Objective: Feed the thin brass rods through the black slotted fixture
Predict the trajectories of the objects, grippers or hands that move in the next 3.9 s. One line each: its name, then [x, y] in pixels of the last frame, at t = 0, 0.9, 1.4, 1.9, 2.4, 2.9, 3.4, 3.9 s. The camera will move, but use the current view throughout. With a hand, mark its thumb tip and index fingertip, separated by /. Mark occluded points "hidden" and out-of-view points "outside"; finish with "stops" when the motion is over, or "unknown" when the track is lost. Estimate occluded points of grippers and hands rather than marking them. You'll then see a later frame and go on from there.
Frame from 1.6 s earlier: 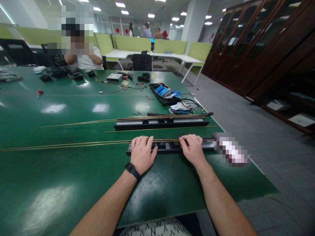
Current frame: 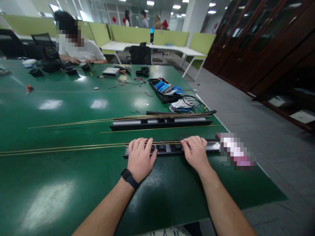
right hand: [183, 141]/[183, 145] [182, 141]/[183, 144] [182, 140]/[182, 144] [182, 140]/[182, 143] [181, 141]/[182, 143] [181, 141]/[182, 143] [188, 139]/[189, 139] unknown

